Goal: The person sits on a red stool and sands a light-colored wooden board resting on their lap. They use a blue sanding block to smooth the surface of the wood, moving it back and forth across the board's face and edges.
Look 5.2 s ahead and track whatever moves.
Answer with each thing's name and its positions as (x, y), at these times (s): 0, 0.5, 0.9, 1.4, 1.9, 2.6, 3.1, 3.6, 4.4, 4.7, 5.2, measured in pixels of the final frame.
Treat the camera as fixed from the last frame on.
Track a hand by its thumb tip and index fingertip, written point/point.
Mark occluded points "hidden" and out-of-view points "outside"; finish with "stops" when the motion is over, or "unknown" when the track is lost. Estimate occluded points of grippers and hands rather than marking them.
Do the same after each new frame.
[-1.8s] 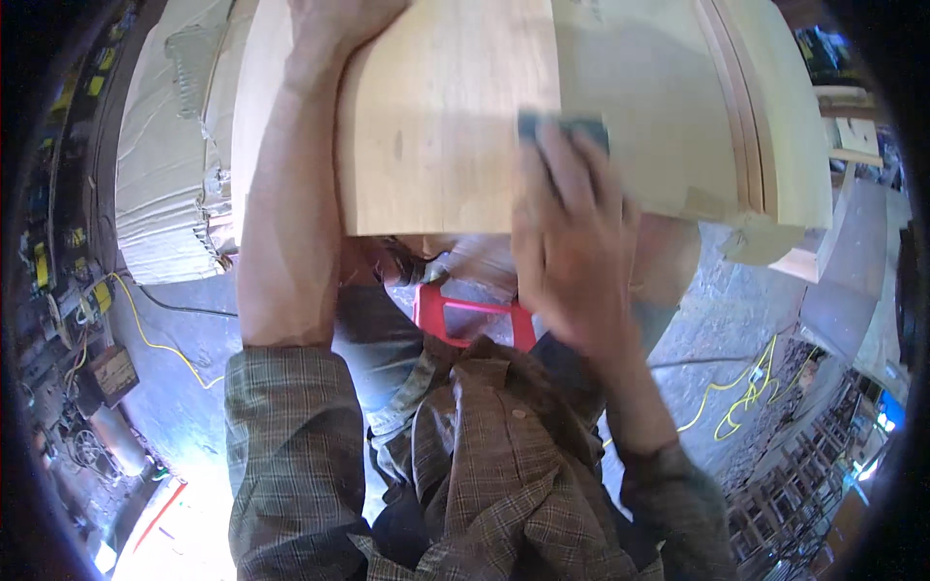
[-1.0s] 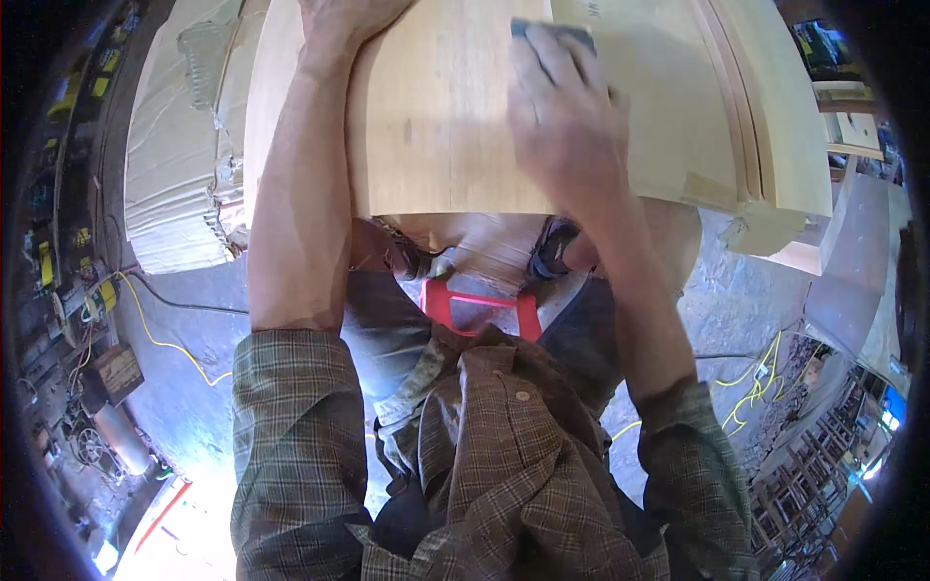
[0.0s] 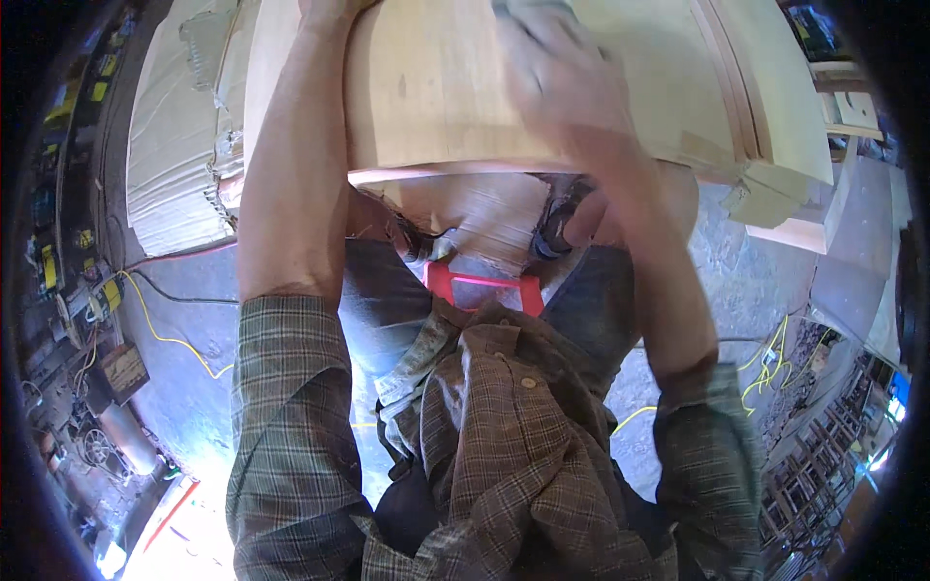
blue sanding block: (538, 22) (586, 104) (576, 106) (529, 83) outside (474, 11) outside outside (459, 52) (473, 67) (477, 124)
light-colored wooden board: (418, 46) (423, 51) (427, 55) (432, 59) (419, 31) (416, 26) (413, 59) (410, 19) (421, 52) (422, 58) (426, 69)
right hand: (514, 68)/(511, 24) (535, 132)/(548, 83) (545, 135)/(544, 87) (509, 140)/(489, 89) (449, 46)/(449, 8) (447, 60)/(441, 12) (462, 50)/(453, 17) outside (433, 111)/(427, 40) (434, 174)/(443, 86) (429, 203)/(437, 118)

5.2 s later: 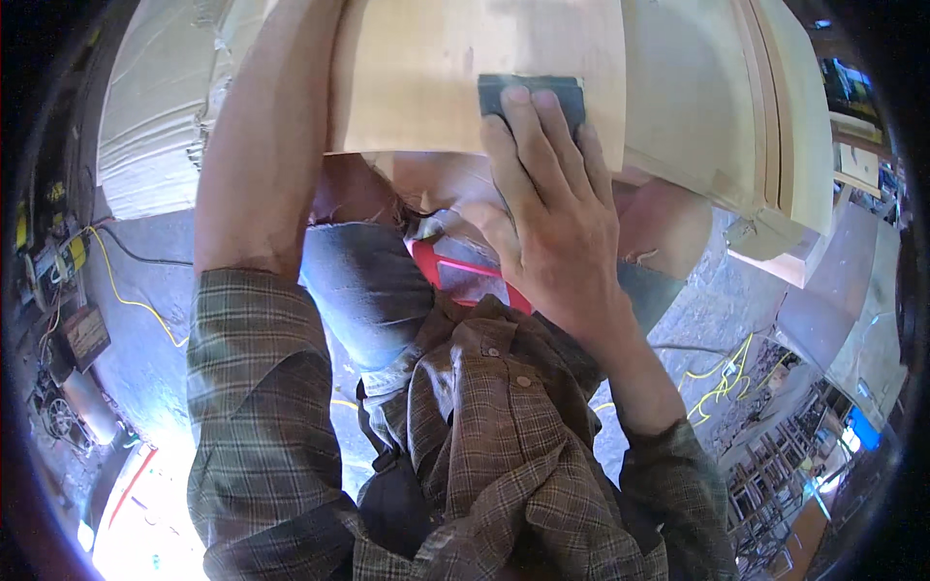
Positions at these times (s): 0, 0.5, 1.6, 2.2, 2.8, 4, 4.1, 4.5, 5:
blue sanding block: (533, 122) (561, 250) (630, 90) (640, 97) outside outside outside outside outside
light-colored wooden board: (458, 44) (457, 41) (460, 36) (453, 36) outside outside outside outside outside
right hand: (460, 197)/(493, 106) (558, 315)/(572, 239) (588, 143)/(600, 99) (601, 131)/(613, 93) outside outside outside outside outside

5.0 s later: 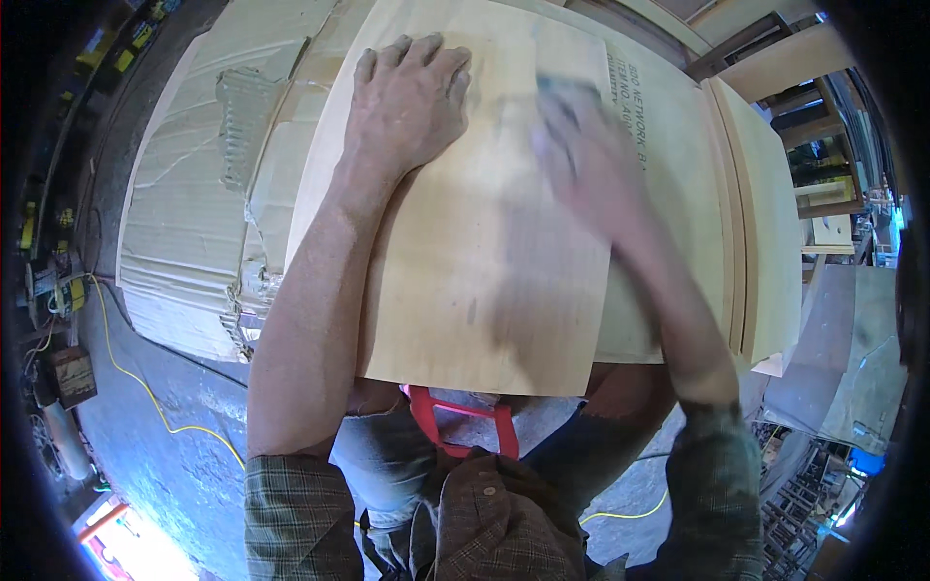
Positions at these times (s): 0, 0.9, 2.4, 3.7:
blue sanding block: (570, 105) (581, 60) (509, 250) (679, 374)
light-colored wooden board: (468, 182) (471, 179) (465, 168) (445, 199)
left hand: (459, 76)/(458, 50) (462, 73)/(462, 48) (399, 68)/(394, 57) (275, 248)/(265, 233)
right hand: (538, 139)/(549, 100) (541, 71)/(563, 37) (476, 299)/(484, 215) (716, 394)/(698, 356)

